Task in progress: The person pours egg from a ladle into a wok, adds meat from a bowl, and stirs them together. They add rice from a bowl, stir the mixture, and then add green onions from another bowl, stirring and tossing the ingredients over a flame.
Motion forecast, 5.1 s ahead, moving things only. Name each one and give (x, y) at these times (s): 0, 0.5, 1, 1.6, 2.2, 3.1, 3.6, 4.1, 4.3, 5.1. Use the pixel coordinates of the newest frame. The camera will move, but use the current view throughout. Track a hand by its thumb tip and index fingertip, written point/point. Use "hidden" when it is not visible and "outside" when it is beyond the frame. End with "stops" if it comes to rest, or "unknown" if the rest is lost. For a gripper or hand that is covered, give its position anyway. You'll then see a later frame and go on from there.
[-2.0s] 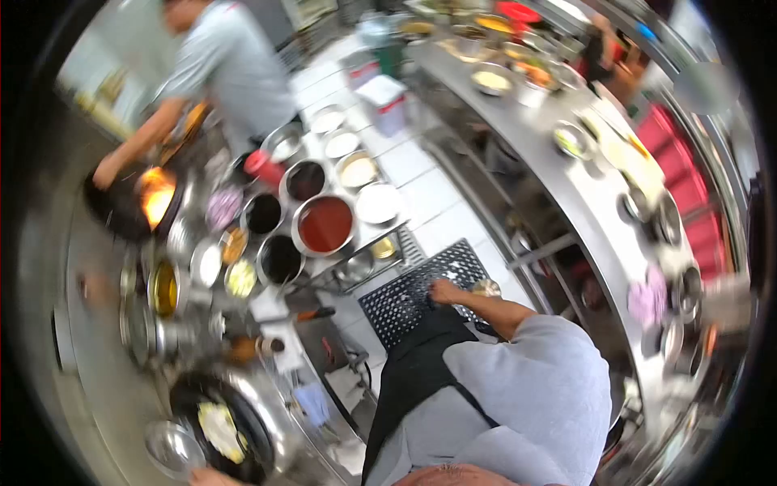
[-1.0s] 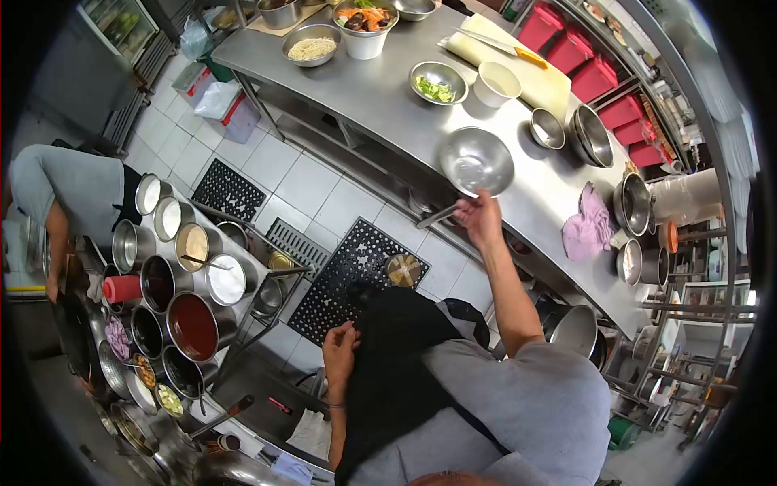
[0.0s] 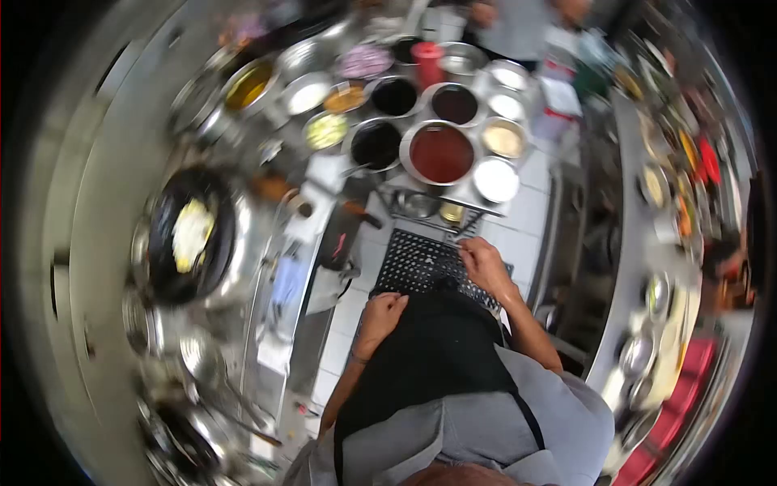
steel green onion bowl: (657, 295) (657, 295) (657, 295) (629, 267) (175, 216) (152, 235) (581, 277) (640, 350) (640, 350) hidden
long steel ladle with wooden handle: (322, 188) (322, 188) (322, 188) (322, 188) (322, 188) (322, 188) (322, 188) (322, 188) (322, 188) (244, 192)
left hand: (406, 297)/(399, 303) (366, 304)/(363, 306) (422, 299)/(416, 294) (455, 288)/(455, 286) (186, 254)/(179, 238) (153, 252)/(147, 241) (486, 307)/(492, 279) (475, 311)/(473, 297) (457, 309)/(453, 296) (299, 340)/(296, 329)
right hand: (464, 252)/(462, 245) (411, 261)/(409, 254) (612, 263)/(613, 260) (619, 284)/(621, 280) (370, 255)/(363, 231) (389, 280)/(389, 263) (578, 306)/(571, 297) (623, 330)/(620, 324) (542, 245)/(539, 240) (298, 235)/(291, 219)

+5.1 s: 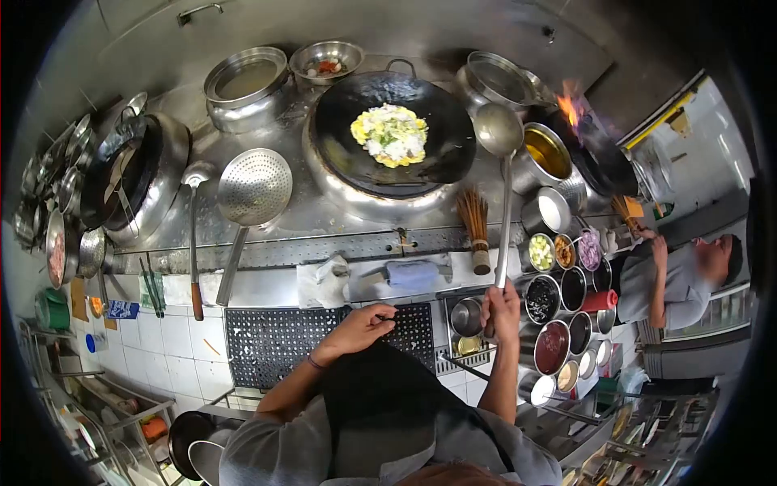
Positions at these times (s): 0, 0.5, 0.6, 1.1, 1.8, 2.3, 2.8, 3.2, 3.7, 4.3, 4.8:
long steel ladle with wooden handle: (504, 219) (432, 132) (424, 119) (464, 96) (443, 84) (425, 77) (399, 67) (442, 77) (463, 92) (434, 92) (411, 81)
left hand: (390, 325)/(393, 312) (351, 313)/(356, 300) (348, 313)/(353, 301) (336, 301)/(338, 291) (396, 319)/(390, 311) (378, 301)/(374, 291) (328, 285)/(328, 275) (343, 257)/(343, 244) (425, 173)/(413, 182) stops
right hand: (491, 290)/(494, 273) (443, 120)/(448, 109) (425, 88)/(420, 107) (457, 64)/(448, 88) (440, 61)/(439, 83) (415, 58)/(417, 72) (380, 49)/(383, 67) (430, 55)/(431, 77) (451, 71)/(448, 93) (426, 73)/(427, 95) (404, 72)/(407, 83)

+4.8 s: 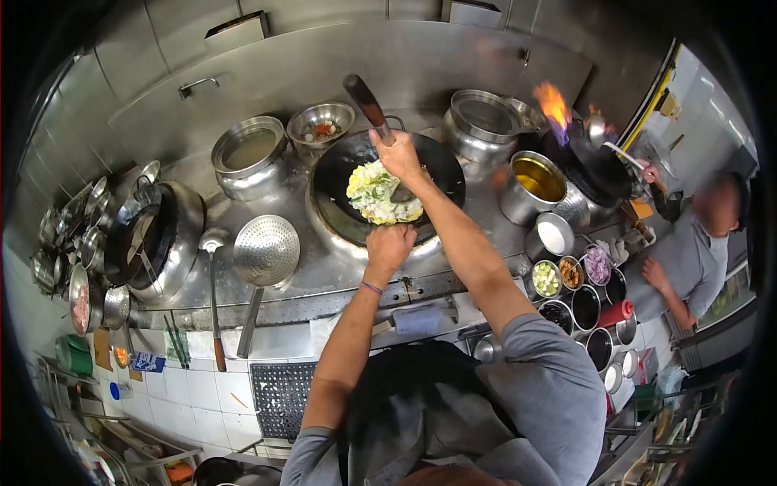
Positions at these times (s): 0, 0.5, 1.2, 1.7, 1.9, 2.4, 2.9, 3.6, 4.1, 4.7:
long steel ladle with wooden handle: (386, 139) (381, 144) (394, 136) (425, 128) (448, 138) (420, 134) (438, 119) (393, 139) (380, 141) (432, 126)
left hand: (411, 227)/(402, 238) (411, 231)/(402, 241) (410, 226)/(400, 238) (411, 229)/(402, 239) (409, 228)/(401, 238) (414, 244)/(405, 254) (407, 245)/(398, 258) (403, 228)/(396, 236) stops
right hand: (375, 133)/(381, 143) (367, 138)/(373, 147) (377, 124)/(386, 142) (411, 115)/(417, 132) (436, 123)/(434, 142) (400, 123)/(406, 149) (417, 108)/(425, 133) (380, 132)/(387, 149) (366, 129)/(371, 139) (420, 115)/(421, 134)

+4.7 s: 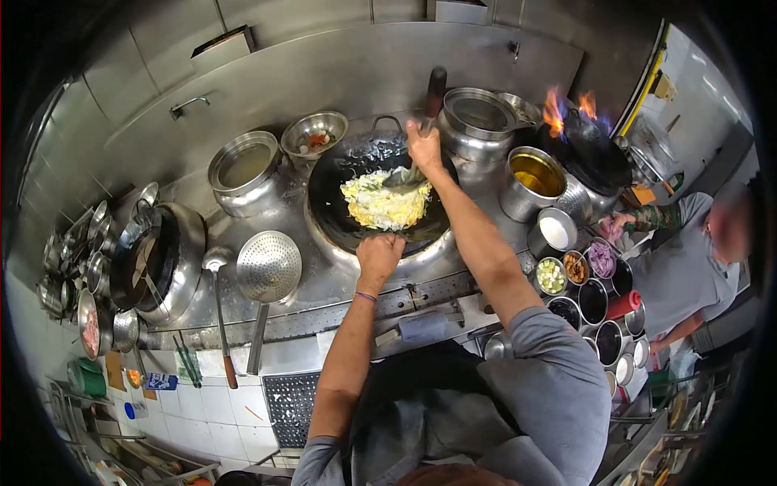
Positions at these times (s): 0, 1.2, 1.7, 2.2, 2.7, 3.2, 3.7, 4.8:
long steel ladle with wooden handle: (424, 131) (434, 133) (460, 131) (399, 159) (394, 149) (437, 137) (400, 164) (433, 133)
black wok: (382, 194) (386, 220) (390, 194) (389, 193) (387, 192) (383, 193) (379, 197) (376, 204)
left hand: (400, 239)/(393, 249) (413, 283)/(405, 293) (403, 240)/(395, 249) (405, 237)/(397, 247) (403, 237)/(395, 247) (405, 236)/(397, 246) (405, 239)/(401, 246) (402, 248)/(396, 259)
right hand: (410, 122)/(412, 140) (413, 123)/(419, 144) (448, 119)/(447, 145) (390, 140)/(392, 156) (374, 150)/(379, 163) (424, 121)/(427, 140) (381, 156)/(388, 170) (412, 112)/(419, 138)

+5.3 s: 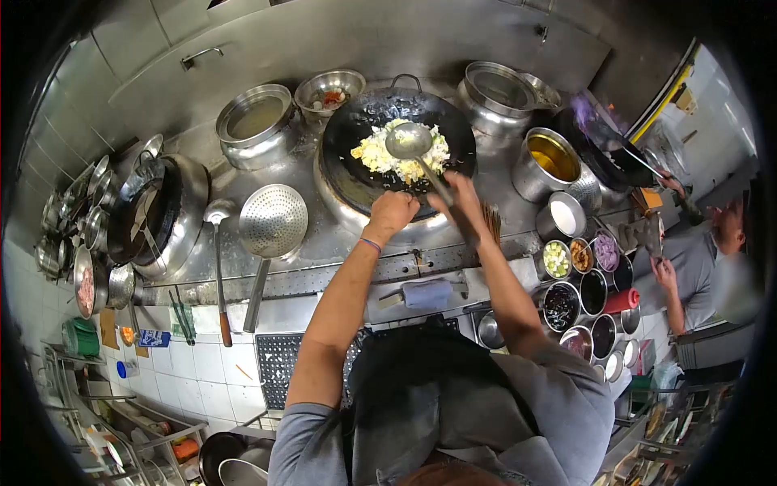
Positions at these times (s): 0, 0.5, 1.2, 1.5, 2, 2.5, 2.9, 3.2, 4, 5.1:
long steel ladle with wooden handle: (437, 186) (460, 208) (433, 194) (431, 197) (434, 190) (432, 189) (435, 189) (439, 188) (451, 182) (454, 199)
black wok: (398, 152) (421, 160) (396, 167) (392, 166) (397, 161) (393, 161) (394, 160) (397, 161) (406, 149) (382, 156)
left hand: (415, 200)/(407, 207) (432, 228)/(415, 230) (400, 227)/(383, 243) (399, 226)/(382, 242) (404, 223)/(386, 239) (401, 223)/(384, 232) (401, 222)/(384, 239) (407, 223)/(393, 236) (424, 209)/(411, 212) (420, 206)/(407, 213)

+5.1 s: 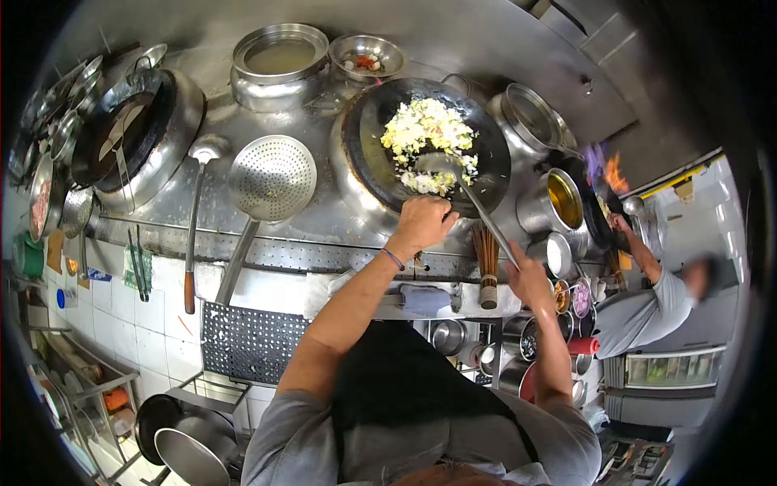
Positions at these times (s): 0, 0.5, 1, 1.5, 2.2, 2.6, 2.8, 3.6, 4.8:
long steel ladle with wooden handle: (483, 216) (498, 237) (493, 211) (490, 215) (476, 195) (473, 191) (461, 192) (464, 207) (494, 206)
black wok: (433, 149) (438, 157) (433, 178) (438, 156) (435, 149) (435, 148) (435, 150) stops
left hand: (457, 216)/(440, 218) (460, 223)/(440, 233) (446, 268)/(435, 267) (457, 233)/(440, 240) (450, 209)/(434, 216) stops
right hand: (506, 264)/(510, 239) (530, 292)/(533, 267) (515, 268)/(521, 242) (513, 267)/(516, 243) (493, 213)/(482, 207) (478, 207)/(471, 205) (472, 220)/(470, 219) (468, 241)/(465, 238) (489, 240)/(488, 232)

